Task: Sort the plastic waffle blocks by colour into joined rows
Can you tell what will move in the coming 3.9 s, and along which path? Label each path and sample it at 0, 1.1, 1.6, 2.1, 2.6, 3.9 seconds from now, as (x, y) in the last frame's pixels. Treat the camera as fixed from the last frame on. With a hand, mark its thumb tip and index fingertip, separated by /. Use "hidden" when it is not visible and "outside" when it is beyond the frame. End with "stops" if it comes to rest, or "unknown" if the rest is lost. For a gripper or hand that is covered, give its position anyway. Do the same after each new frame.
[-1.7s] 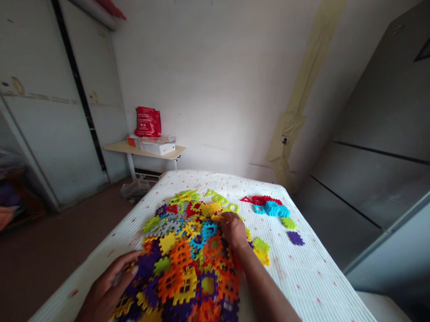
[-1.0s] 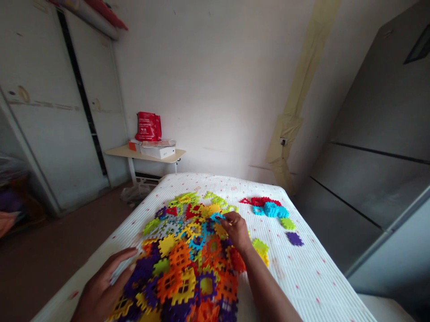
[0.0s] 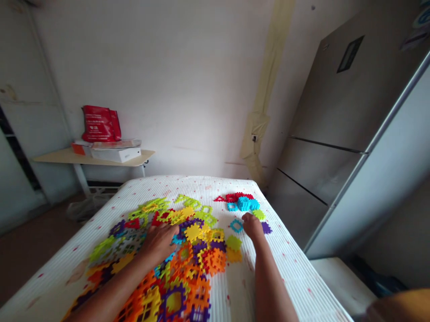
light blue waffle block: (236, 225) (232, 206) stops
light blue waffle block: (177, 240) (166, 246) (166, 242) (167, 242) (165, 240) (159, 236)
left hand: (170, 242)/(177, 236) (154, 252)/(162, 242) (155, 251)/(163, 241) (154, 251)/(164, 239) (158, 249)/(163, 233) (150, 241)/(150, 245)
right hand: (247, 225)/(241, 220) (232, 209)/(236, 206) (232, 210)/(235, 206) (212, 215)/(212, 215) (172, 240)/(168, 234) (157, 253)/(162, 226)

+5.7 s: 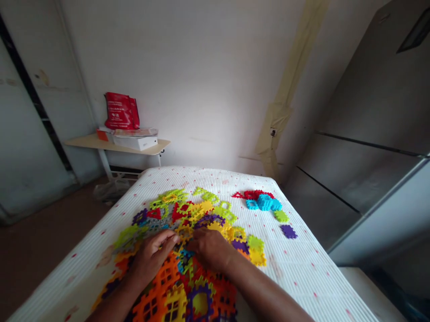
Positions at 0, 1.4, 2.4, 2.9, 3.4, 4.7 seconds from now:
light blue waffle block: (186, 257) (190, 251) (181, 239) (232, 197) (251, 203) (251, 203)
yellow waffle block: (184, 234) (179, 242) (186, 238) (189, 237) (189, 237) hidden
left hand: (178, 237)/(179, 242) (177, 236)/(185, 230) (175, 232)/(169, 247) (177, 233)/(177, 241) (178, 235)/(178, 242) (174, 233)/(178, 235)
right hand: (195, 251)/(191, 253) (202, 247)/(189, 249) (187, 252)/(189, 240) (233, 207)/(234, 200) (252, 206)/(254, 206) (179, 263)/(175, 261)

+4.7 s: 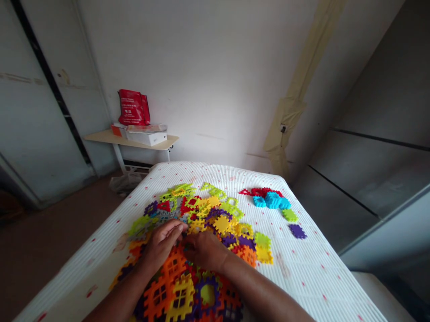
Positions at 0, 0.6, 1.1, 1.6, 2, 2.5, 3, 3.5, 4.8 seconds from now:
light blue waffle block: hidden (189, 256) (197, 239) (193, 232) (195, 231) (254, 194) (258, 200) stops
orange waffle block: hidden (185, 243) (193, 228) (189, 236) (187, 242) (193, 236) (193, 235) (193, 234) (197, 246)
left hand: (183, 225)/(187, 227) (184, 226)/(188, 228) (189, 235)/(190, 225) (181, 237)/(184, 236) (176, 243)/(185, 241) (189, 237)/(193, 235) (191, 237)/(192, 233) (191, 236)/(193, 233) (183, 242)/(190, 247)
right hand: (187, 254)/(184, 251) (193, 243)/(193, 240) (198, 227)/(203, 225) (198, 232)/(201, 233) (196, 244)/(198, 232) (255, 201)/(253, 192) (265, 204)/(259, 200) (254, 199)/(262, 196) (232, 202)/(230, 199)

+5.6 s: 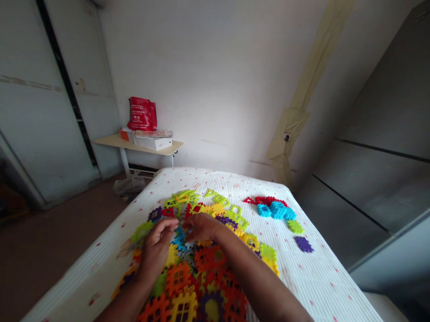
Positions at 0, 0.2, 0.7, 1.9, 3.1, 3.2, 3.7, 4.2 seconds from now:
light blue waffle block: hidden hidden hidden hidden (223, 247) (223, 247) (226, 243) (262, 225)
left hand: (172, 226)/(178, 223) (180, 235)/(187, 225) (188, 246)/(194, 230) (175, 237)/(185, 225) (182, 243)/(191, 231) (181, 242)/(192, 231) (187, 238)/(194, 230) (186, 238)/(193, 228)
right hand: (187, 242)/(183, 232) (200, 237)/(194, 237) (214, 241)/(205, 237) (192, 259)/(192, 246) (226, 252)/(223, 251) (229, 249)/(225, 244) (234, 253)/(228, 237) (269, 233)/(263, 226)

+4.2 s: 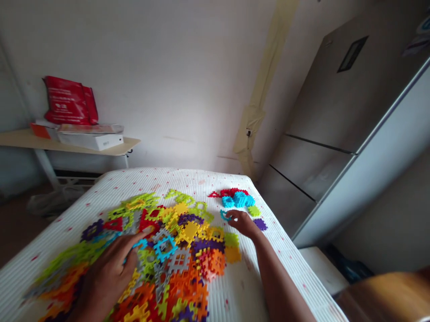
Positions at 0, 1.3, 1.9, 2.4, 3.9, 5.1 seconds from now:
light blue waffle block: (225, 216) (233, 213) (227, 200) (227, 200) (228, 200) hidden
light blue waffle block: (140, 243) (145, 245) (143, 244) (141, 242) (145, 238) (228, 199)
left hand: (136, 249)/(146, 237) (136, 250)/(149, 235) (135, 252)/(146, 234) (134, 251)/(142, 234) (141, 244)/(136, 237) (153, 260)/(164, 249)
right hand: (231, 222)/(226, 218) (233, 216)/(237, 212) (230, 203)/(231, 202) (229, 202)/(231, 200) (149, 253)/(153, 230) (228, 201)/(231, 200)

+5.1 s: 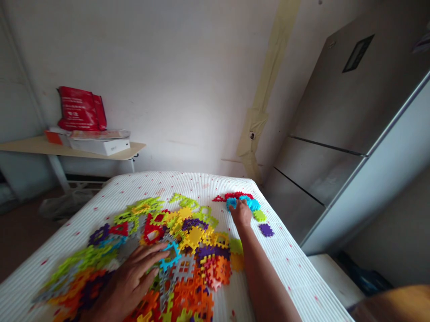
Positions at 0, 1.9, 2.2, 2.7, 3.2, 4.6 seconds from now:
light blue waffle block: (170, 256) (170, 256) (170, 256) (170, 256) (152, 283) (148, 249)
left hand: (157, 267)/(169, 255) (153, 261)/(165, 247) (153, 263)/(164, 250) (153, 264)/(164, 252) (154, 266)/(164, 254) (143, 247)/(145, 246)
right hand: (233, 205)/(236, 205) (173, 276)/(169, 255) (172, 279)/(169, 258) (180, 257)/(174, 254) (168, 266)/(172, 260) (157, 258)/(157, 236)

